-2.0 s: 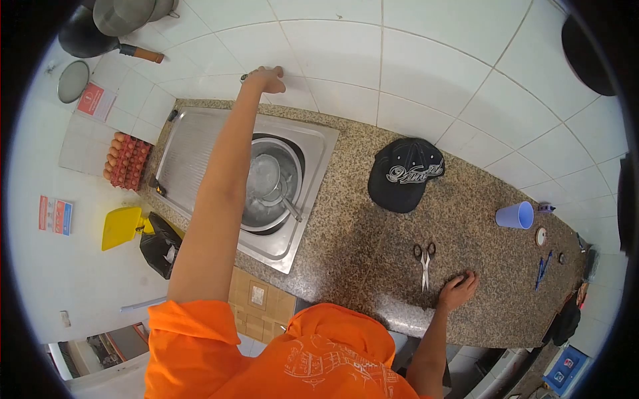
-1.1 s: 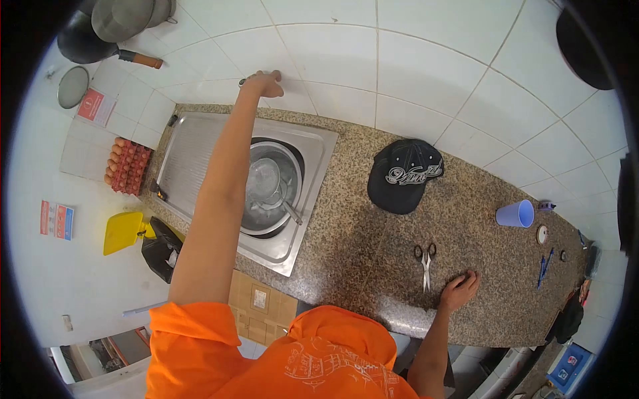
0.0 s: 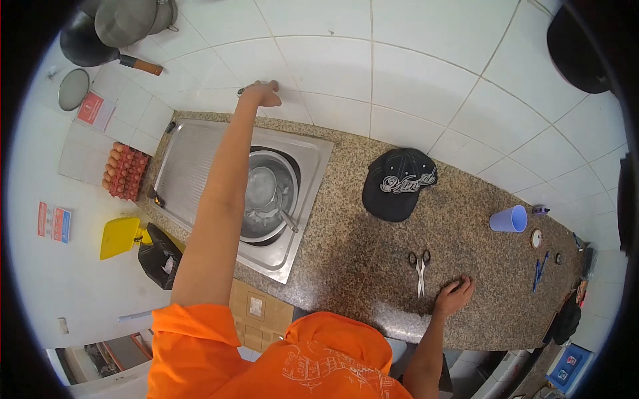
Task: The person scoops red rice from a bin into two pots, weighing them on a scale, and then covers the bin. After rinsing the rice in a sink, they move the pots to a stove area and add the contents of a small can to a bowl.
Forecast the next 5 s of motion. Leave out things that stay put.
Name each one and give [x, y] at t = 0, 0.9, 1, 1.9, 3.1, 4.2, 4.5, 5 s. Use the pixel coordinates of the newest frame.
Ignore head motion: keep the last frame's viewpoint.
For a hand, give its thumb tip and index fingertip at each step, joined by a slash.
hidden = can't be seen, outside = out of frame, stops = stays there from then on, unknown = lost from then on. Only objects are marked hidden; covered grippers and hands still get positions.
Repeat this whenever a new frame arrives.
chrome faucet with swivel spout: [247, 91] [245, 104] stops
left hand: [275, 104]/[275, 89] [242, 143]/[242, 121] [249, 163]/[246, 144] [303, 300]/[307, 296] [231, 197]/[221, 185] [230, 206]/[220, 201] [228, 206]/[221, 211] [208, 202]/[212, 206]
right hand: [459, 282]/[466, 277] [459, 287]/[466, 282] [459, 287]/[466, 282] [458, 289]/[465, 282] [456, 287]/[463, 281] [309, 209]/[309, 203] [282, 173]/[289, 164] [283, 164]/[287, 159]

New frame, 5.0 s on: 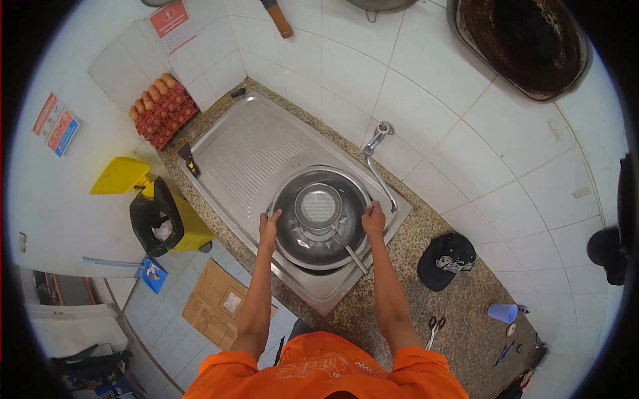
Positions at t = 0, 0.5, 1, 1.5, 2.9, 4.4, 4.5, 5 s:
large steel bowl: [321, 217] [306, 256] [254, 355] [173, 382] [63, 303] [39, 220] [38, 217] [38, 205]
small mesh strainer with metal handle: [318, 206] [296, 242] [236, 352] [169, 384] [61, 303] [38, 220] [38, 217] [38, 206]
left hand: [279, 211]/[274, 212] [239, 271]/[242, 274] [211, 398]/[218, 392] outside [57, 321]/[59, 321] [33, 229]/[34, 231] [33, 226]/[34, 228] [33, 214]/[34, 215]
right hand: [368, 207]/[371, 203] [359, 226]/[362, 220] [259, 320]/[264, 317] [145, 365]/[148, 357] [52, 282]/[56, 282] [36, 205]/[38, 207] [36, 203]/[38, 205] [37, 193]/[39, 194]

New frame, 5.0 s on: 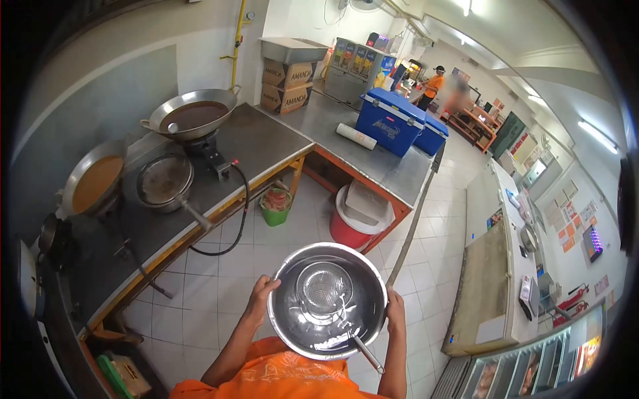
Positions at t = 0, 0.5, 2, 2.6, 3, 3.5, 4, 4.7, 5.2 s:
large steel bowl: [327, 300] [318, 190] [249, 113] stops
small mesh strainer with metal handle: [324, 288] [311, 178] [245, 110] stops
left hand: [276, 281]/[272, 287] [284, 175]/[282, 182] [234, 116]/[233, 120] [238, 116]/[238, 120] [275, 175]/[277, 177] [253, 253]/[258, 251] [240, 368]/[244, 365] outside outside
right hand: [391, 288]/[382, 295] [351, 166]/[349, 174] [259, 95]/[259, 95] [276, 118]/[275, 119] [265, 143]/[263, 144] [251, 217]/[250, 220] [219, 285]/[221, 286] [148, 375]/[150, 372] unknown

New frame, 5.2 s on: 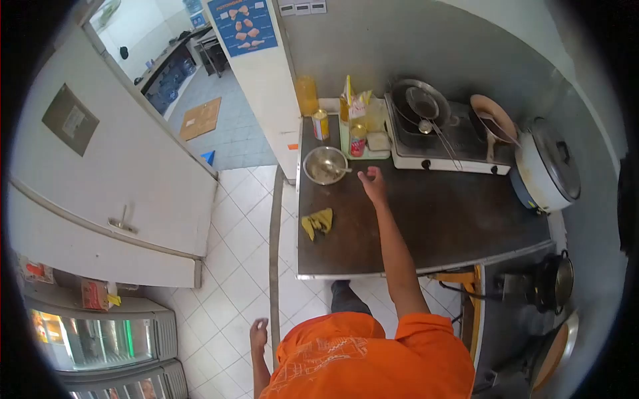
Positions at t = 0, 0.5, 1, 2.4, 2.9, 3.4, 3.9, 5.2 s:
small yellow and red can: [357, 141] [361, 136] [333, 239] outside outside hidden hidden hidden
round metal can lid: [357, 130] [361, 130] [331, 234] outside hidden hidden hidden hidden
left hand: [265, 319]/[266, 320] [258, 281]/[259, 281] [305, 260]/[311, 224] outside unknown
right hand: [359, 173]/[367, 170] [350, 135]/[365, 131] [316, 244]/[343, 226] outside unknown

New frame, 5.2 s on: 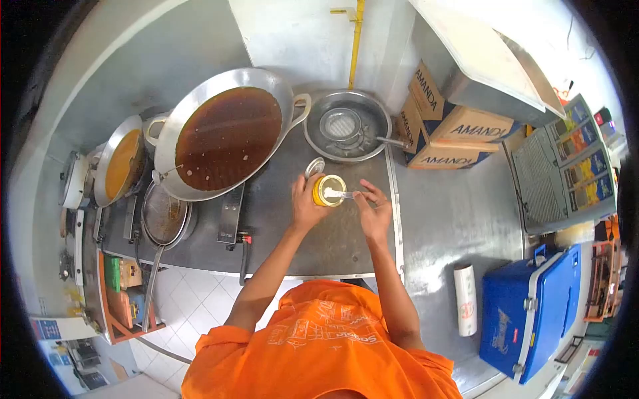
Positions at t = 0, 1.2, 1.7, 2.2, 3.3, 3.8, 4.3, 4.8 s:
small yellow and red can: [329, 191] [328, 137] [328, 136] [329, 135] [341, 133] [322, 137] [328, 141] [331, 153]
round metal can lid: [316, 167] [314, 123] [312, 123] [314, 122] [328, 117] [305, 125] [311, 128] [313, 138]
small white measuring spoon: [339, 195] [358, 118] [354, 128] [363, 120] [355, 129] [357, 128] [357, 121] hidden
left hand: [336, 202]/[323, 175] [333, 151]/[320, 128] [334, 151]/[318, 129] [335, 151]/[320, 127] [343, 144]/[332, 120] [328, 151]/[311, 130] [335, 154]/[320, 133] [340, 163]/[323, 143]
right hand: [358, 196]/[357, 194] [372, 119]/[371, 119] [367, 140]/[363, 134] [377, 122]/[375, 120] [371, 127]/[369, 131] [369, 137]/[366, 133] [373, 121]/[371, 120] [375, 128]/[377, 124]

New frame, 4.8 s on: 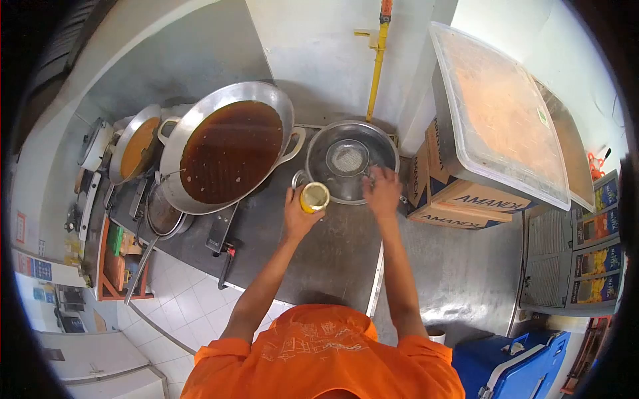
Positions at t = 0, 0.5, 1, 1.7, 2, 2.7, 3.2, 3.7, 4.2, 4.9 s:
small mesh strainer with metal handle: [347, 159] [360, 158] [336, 176] [357, 172] [339, 176] [347, 152] [354, 160] [343, 177] [349, 160] [335, 182]
small yellow and red can: [315, 198] [282, 264] [253, 286] [247, 306] [251, 305] [253, 310] [256, 307] [254, 313] [250, 316] [232, 327]
round metal can lid: [299, 179] [269, 248] [239, 273] [233, 296] [237, 295] [239, 300] [241, 297] [240, 305] [237, 307] [220, 318]
left hand: [322, 209]/[308, 186] [295, 272]/[280, 256] [266, 293]/[251, 281] [260, 311]/[244, 302] [265, 311]/[249, 301] [269, 314]/[251, 305] [270, 311]/[252, 303] [268, 317]/[252, 309] [265, 320]/[248, 312] [247, 330]/[231, 322]
right hand: [368, 179]/[373, 175] [400, 180]/[402, 179] [379, 203]/[379, 201] [399, 192]/[402, 188] [379, 206]/[383, 204] [388, 195]/[386, 195] [394, 193]/[395, 190] [386, 203]/[390, 201] [390, 192]/[392, 189] [376, 212]/[381, 208]

